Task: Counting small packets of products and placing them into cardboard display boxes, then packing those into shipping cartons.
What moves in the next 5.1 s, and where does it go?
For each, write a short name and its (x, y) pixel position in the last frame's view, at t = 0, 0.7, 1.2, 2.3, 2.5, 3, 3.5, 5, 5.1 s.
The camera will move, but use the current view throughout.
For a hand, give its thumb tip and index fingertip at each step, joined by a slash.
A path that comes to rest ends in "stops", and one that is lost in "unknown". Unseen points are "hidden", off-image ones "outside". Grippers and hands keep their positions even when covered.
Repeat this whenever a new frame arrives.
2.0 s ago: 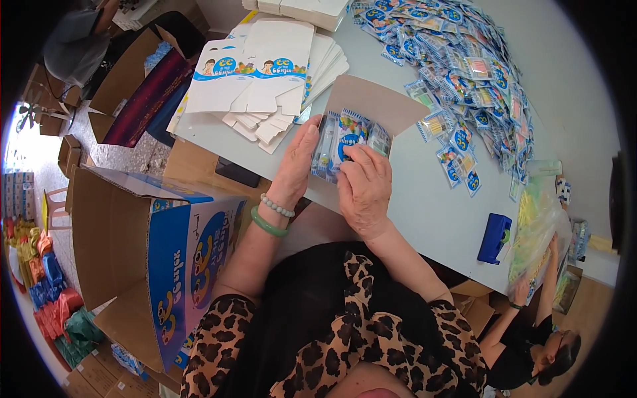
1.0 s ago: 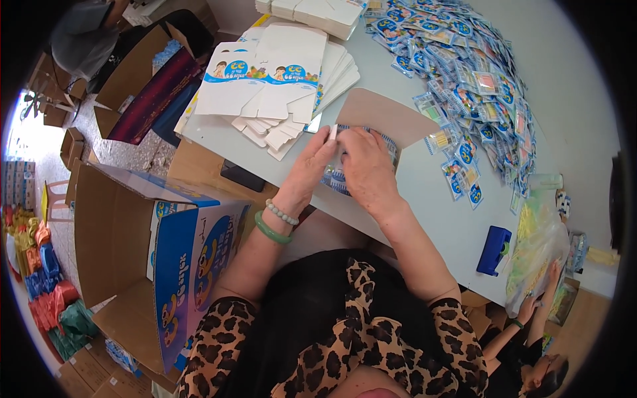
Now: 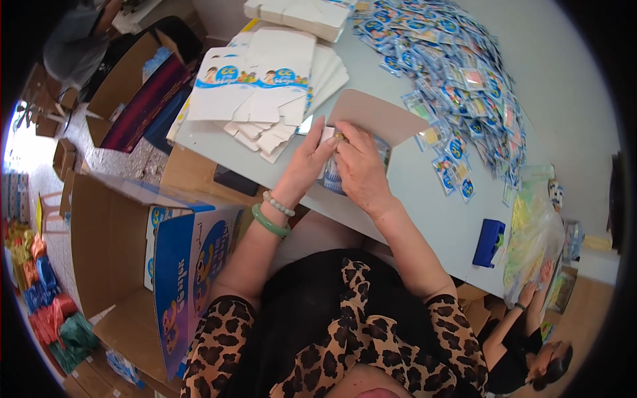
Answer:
filled white and blue display box: (358, 154) (359, 165) (364, 175) hidden hidden (338, 142) (356, 158) (367, 146) (368, 148)
left hand: (332, 139)/(325, 120) (342, 154)/(340, 122) (347, 194)/(361, 176) (338, 173)/(345, 158) (338, 186)/(353, 173) (327, 185)/(346, 157) (347, 180)/(359, 157) (358, 183)/(368, 155) (358, 184)/(367, 158)
right hand: (341, 153)/(334, 140) (379, 163)/(382, 133) (381, 165)/(379, 156) (339, 166)/(351, 138) (337, 150)/(341, 131) (329, 156)/(338, 126) (377, 179)/(375, 155) stops

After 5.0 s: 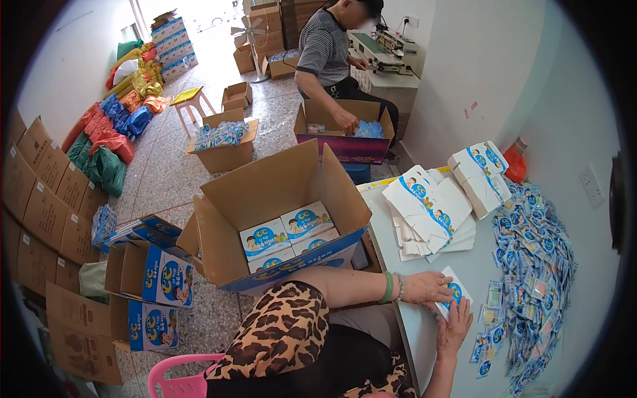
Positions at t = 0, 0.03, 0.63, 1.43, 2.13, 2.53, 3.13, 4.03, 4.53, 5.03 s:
left hand: (431, 311)/(450, 299) (431, 312)/(449, 300) (428, 302)/(446, 295) (421, 298)/(437, 294) (421, 297)/(437, 290) (418, 298)/(438, 290) (419, 297)/(443, 280) (421, 304)/(443, 276) stops
right hand: (440, 317)/(455, 301) (440, 319)/(454, 303) (437, 316)/(446, 301) (434, 319)/(446, 305) (433, 304)/(445, 288) (435, 306)/(440, 289) (430, 301)/(437, 293) (433, 310)/(438, 294) (435, 304)/(437, 298) (432, 304)/(434, 299)

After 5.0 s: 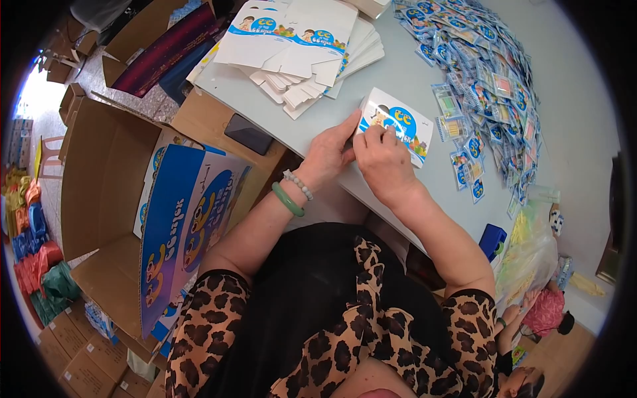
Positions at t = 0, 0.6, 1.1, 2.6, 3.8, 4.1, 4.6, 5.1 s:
left hand: (358, 151)/(359, 111) (360, 147)/(366, 119) (352, 147)/(365, 137) (367, 157)/(359, 104) (375, 97)/(381, 102) (375, 96)/(381, 101) (376, 96)/(380, 101) (374, 130)/(376, 106)
right hand: (372, 150)/(370, 143) (379, 155)/(375, 137) (386, 153)/(384, 140) (376, 145)/(378, 124) (375, 148)/(374, 117) (371, 147)/(373, 119) (372, 144)/(372, 119) (379, 162)/(382, 136)

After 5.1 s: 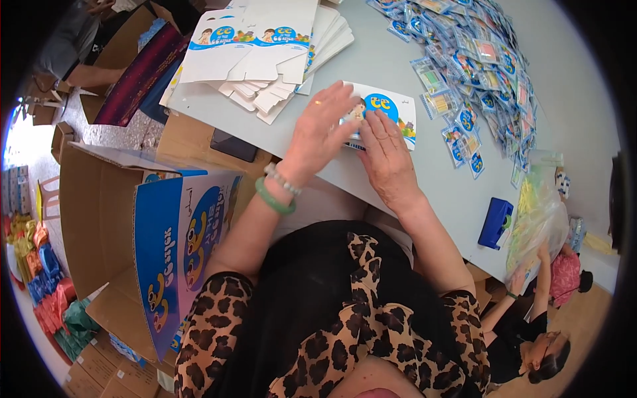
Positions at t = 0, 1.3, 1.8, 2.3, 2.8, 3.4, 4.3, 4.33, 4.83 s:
filled white and blue display box: (377, 116) (367, 115) (362, 110) (370, 109) (361, 95) (343, 93) hidden hidden hidden
left hand: (350, 120)/(349, 95) (361, 153)/(377, 127) (357, 144)/(369, 111) (355, 133)/(365, 101) (355, 122)/(353, 86) (341, 106)/(342, 77) (339, 109)/(345, 80) (340, 108)/(345, 80) (322, 91)/(330, 75)
right hand: (363, 152)/(361, 125) (391, 150)/(396, 139) (379, 144)/(381, 119) (364, 132)/(369, 114) (357, 116)/(357, 109) (379, 156)/(382, 155) (486, 218)/(483, 218) stops

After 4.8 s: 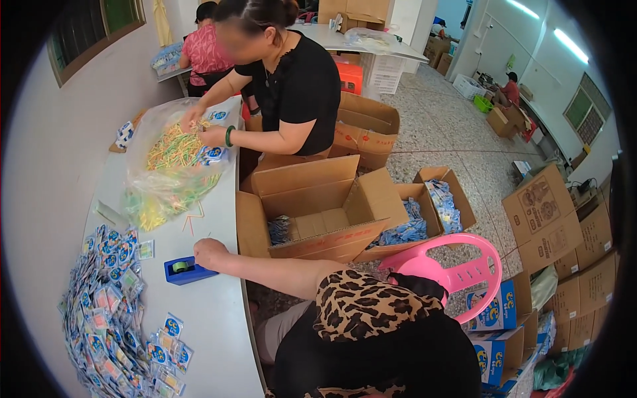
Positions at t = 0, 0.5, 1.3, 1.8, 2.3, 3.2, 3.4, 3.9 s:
strip of clear tape: (194, 259) (210, 253) (217, 254) (232, 285) outside outside hidden hidden
right hand: (200, 261)/(201, 260) (213, 255)/(208, 251) (218, 252)/(218, 253) (234, 290)/(232, 291) outside outside outside (212, 394)/(215, 390)

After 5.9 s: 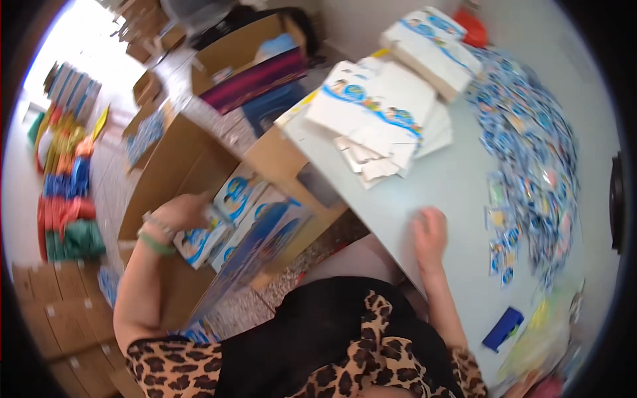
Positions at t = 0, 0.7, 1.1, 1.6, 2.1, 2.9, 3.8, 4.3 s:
white and blue folding box blank: (378, 111) (396, 118) (412, 173) (436, 251) (449, 224) (428, 242) (510, 225) (462, 238)
left hand: (207, 228)/(215, 193) (293, 361)/(307, 338) (416, 239)/(422, 213) (404, 235)/(421, 210) (400, 251)/(419, 215) (408, 215)/(402, 193) (461, 254)/(462, 253) (436, 244)/(433, 230)
right hand: (422, 225)/(426, 215) (396, 152)/(400, 142) (416, 241)/(421, 235) (478, 235)/(490, 212) (424, 261)/(419, 248) (463, 241)/(467, 221) (502, 244)/(503, 233) (450, 274)/(456, 260)

